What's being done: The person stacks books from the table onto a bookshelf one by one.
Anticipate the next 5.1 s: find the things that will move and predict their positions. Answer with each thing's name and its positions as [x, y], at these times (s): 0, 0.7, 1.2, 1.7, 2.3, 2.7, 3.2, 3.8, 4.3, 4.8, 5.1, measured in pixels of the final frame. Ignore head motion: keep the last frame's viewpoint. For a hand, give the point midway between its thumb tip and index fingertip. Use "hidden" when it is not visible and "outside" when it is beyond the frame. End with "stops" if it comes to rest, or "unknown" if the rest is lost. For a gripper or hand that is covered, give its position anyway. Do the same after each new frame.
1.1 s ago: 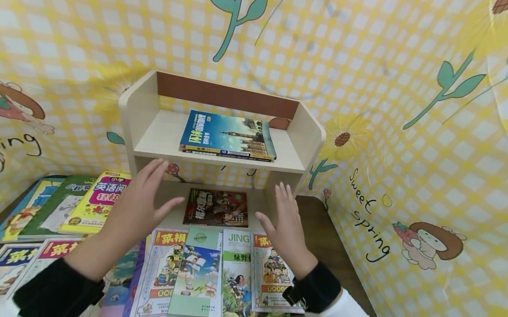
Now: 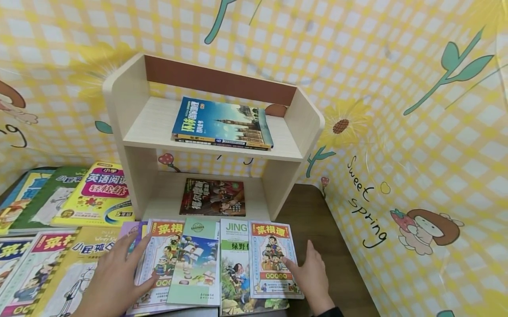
pale blue cartoon book with red title banner: [275, 258] [275, 258] [277, 260] [282, 261] [229, 276] [224, 275] [219, 257] [208, 227] [210, 212] [214, 210] [213, 210]
left hand: [150, 255] [155, 268] [154, 270] [169, 263] [187, 269] [183, 267] [178, 260] [167, 237] [175, 219] [185, 212] [186, 213]
right hand: [288, 248] [277, 268] [285, 269] [297, 261] [251, 257] [244, 250] [255, 229] [239, 237] [236, 220] [231, 213] [230, 213]

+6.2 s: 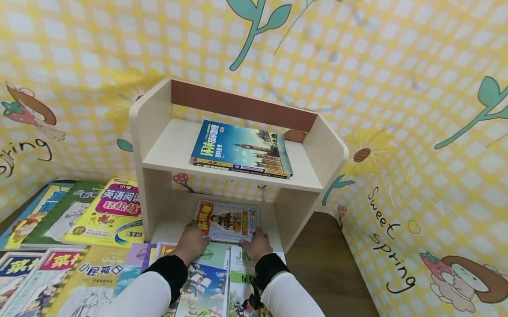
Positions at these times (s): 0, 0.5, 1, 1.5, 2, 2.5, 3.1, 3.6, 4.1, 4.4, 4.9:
white and green JINGDIAN book with lion cover: [244, 289] [244, 289] [244, 289] [244, 289] [244, 289] [244, 289] [244, 289] outside outside [265, 316] outside
left hand: [193, 228] [194, 225] [177, 239] [164, 270] [155, 290] [160, 295] [163, 294] [163, 293] [164, 295] [167, 294] [178, 291]
right hand: [242, 232] [247, 224] [264, 256] [283, 285] [269, 311] [262, 309] [266, 305] [273, 303] [278, 300] [282, 298] [270, 295]

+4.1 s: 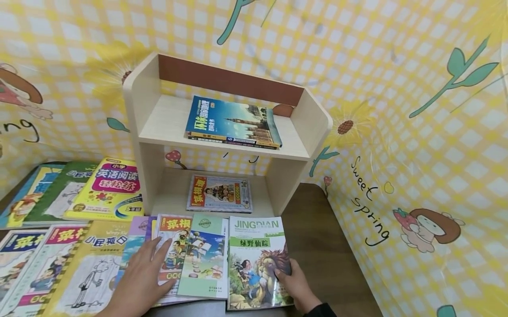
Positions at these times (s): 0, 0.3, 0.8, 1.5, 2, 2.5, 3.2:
white and green JINGDIAN book with lion cover: [259, 261] [260, 259] [249, 262] [237, 270] [237, 277] [229, 255] [225, 229]
left hand: [168, 260] [171, 259] [181, 256] [187, 261] [185, 271] [179, 256] [168, 243]
right hand: [271, 260] [274, 259] [263, 256] [248, 250] [248, 249] [271, 220] [275, 231]

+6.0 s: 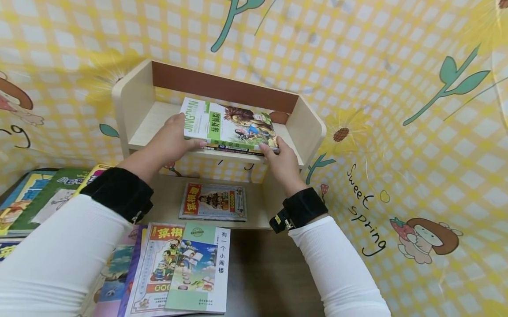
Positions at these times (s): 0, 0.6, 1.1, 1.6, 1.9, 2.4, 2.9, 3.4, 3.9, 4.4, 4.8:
small mint green illustrated book: [199, 267] [199, 267] [199, 267] [199, 267] [199, 267] [199, 267] [199, 267] [194, 266] [204, 246] [207, 226] [212, 227]
left hand: [194, 133] [193, 132] [167, 155] [160, 236] [183, 248] [185, 256] [183, 261] [176, 252] [183, 237] [183, 223] [183, 224]
right hand: [262, 139] [262, 139] [266, 168] [253, 248] [245, 271] [245, 273] [242, 267] [242, 252] [227, 236] [223, 238] [229, 234]

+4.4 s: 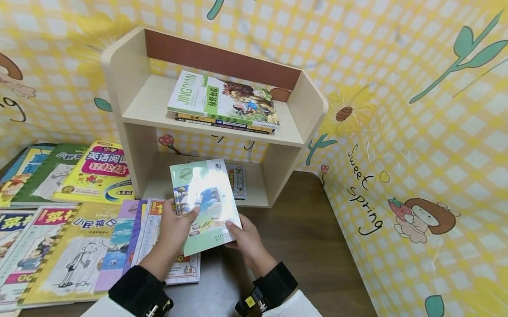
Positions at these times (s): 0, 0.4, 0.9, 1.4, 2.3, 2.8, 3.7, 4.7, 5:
small mint green illustrated book: [205, 205] [210, 206] [214, 227] [209, 226] [199, 192] [211, 181] stops
left hand: [182, 201] [182, 203] [173, 207] [170, 216] [166, 200] [184, 186] [184, 188] [182, 186] [169, 184]
right hand: [221, 217] [227, 213] [237, 223] [232, 216] [225, 199] [230, 189] [231, 191] [231, 190] [228, 193]

